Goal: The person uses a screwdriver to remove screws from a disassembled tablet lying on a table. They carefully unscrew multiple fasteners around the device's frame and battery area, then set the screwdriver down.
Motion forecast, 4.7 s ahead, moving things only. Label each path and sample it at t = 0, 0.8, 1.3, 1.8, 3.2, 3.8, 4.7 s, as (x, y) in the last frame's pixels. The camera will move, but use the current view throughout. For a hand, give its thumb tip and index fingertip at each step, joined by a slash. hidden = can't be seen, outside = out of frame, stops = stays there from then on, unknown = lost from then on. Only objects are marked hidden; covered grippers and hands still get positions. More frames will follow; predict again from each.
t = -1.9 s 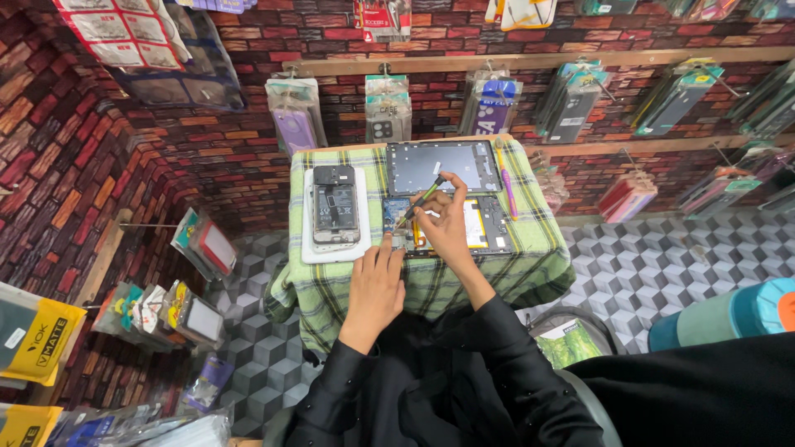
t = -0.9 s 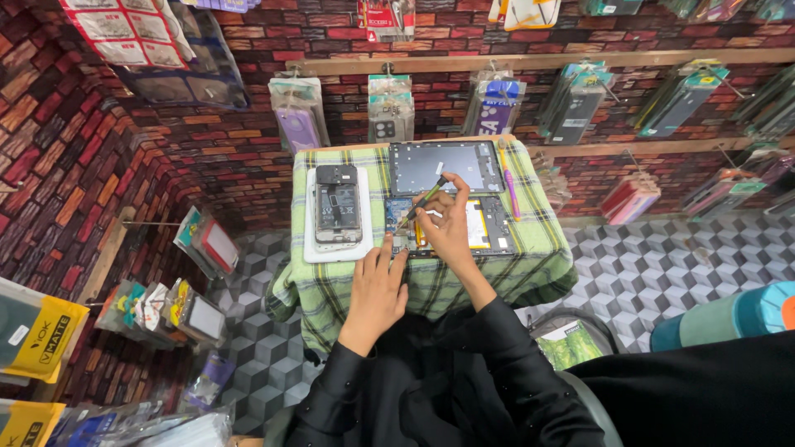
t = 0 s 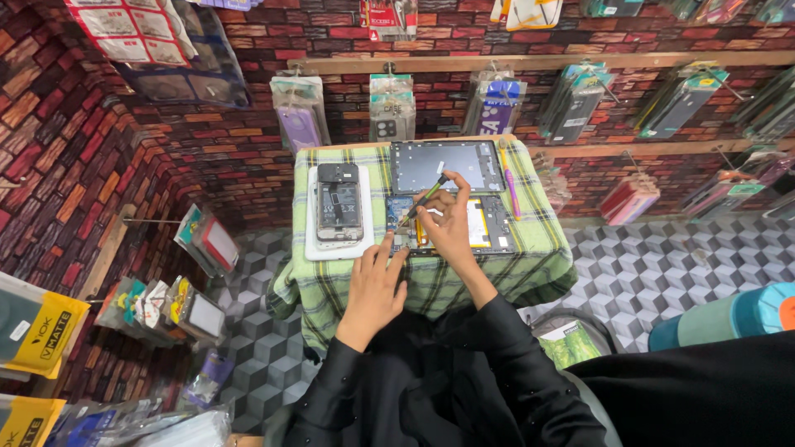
green and black precision screwdriver: (425, 199) (389, 201) (400, 203) (394, 200) (401, 198) (387, 209) (485, 159)
right hand: (420, 210)/(444, 174) (388, 215)/(386, 175) (387, 211)/(405, 175) (389, 207)/(395, 172) (392, 217)/(406, 175) (388, 223)/(381, 181) (473, 170)/(510, 137)

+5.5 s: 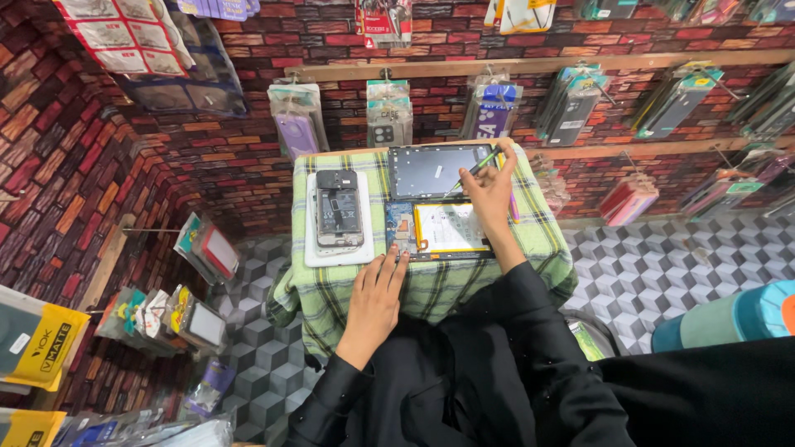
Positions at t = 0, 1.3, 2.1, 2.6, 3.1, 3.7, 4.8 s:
green and black precision screwdriver: (478, 166) (434, 202) (430, 206) stops
right hand: (462, 172)/(499, 142) (434, 211)/(449, 170) (428, 220)/(441, 177) (422, 218)/(439, 175) stops

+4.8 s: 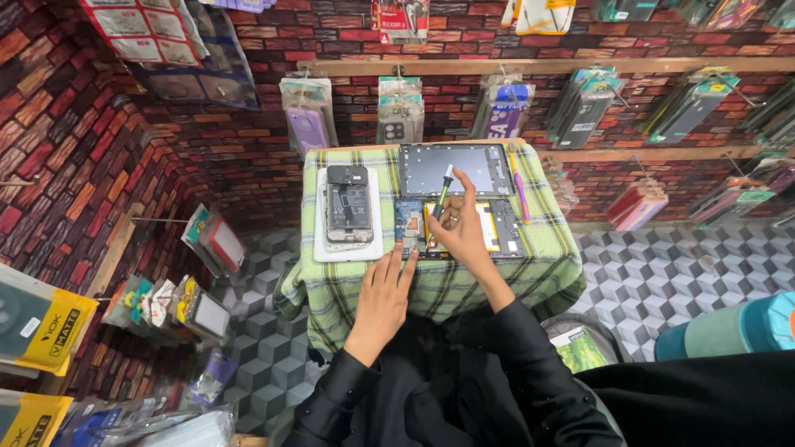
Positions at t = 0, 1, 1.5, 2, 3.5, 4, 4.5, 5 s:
green and black precision screwdriver: (440, 202) (434, 221) (428, 223) (440, 224) (498, 171) (498, 171) (473, 170) (435, 175)
right hand: (430, 219)/(454, 173) (422, 235)/(439, 198) (423, 241)/(434, 207) (426, 239)/(440, 206) (485, 176)/(523, 154) (484, 175)/(526, 152) (459, 176)/(497, 151) (427, 180)/(459, 155)

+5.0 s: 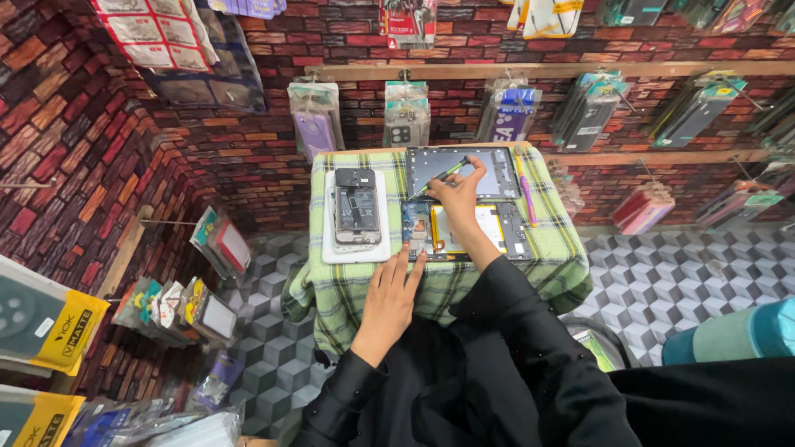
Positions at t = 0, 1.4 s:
left hand: (401, 292)/(420, 251) (398, 217)/(406, 193)

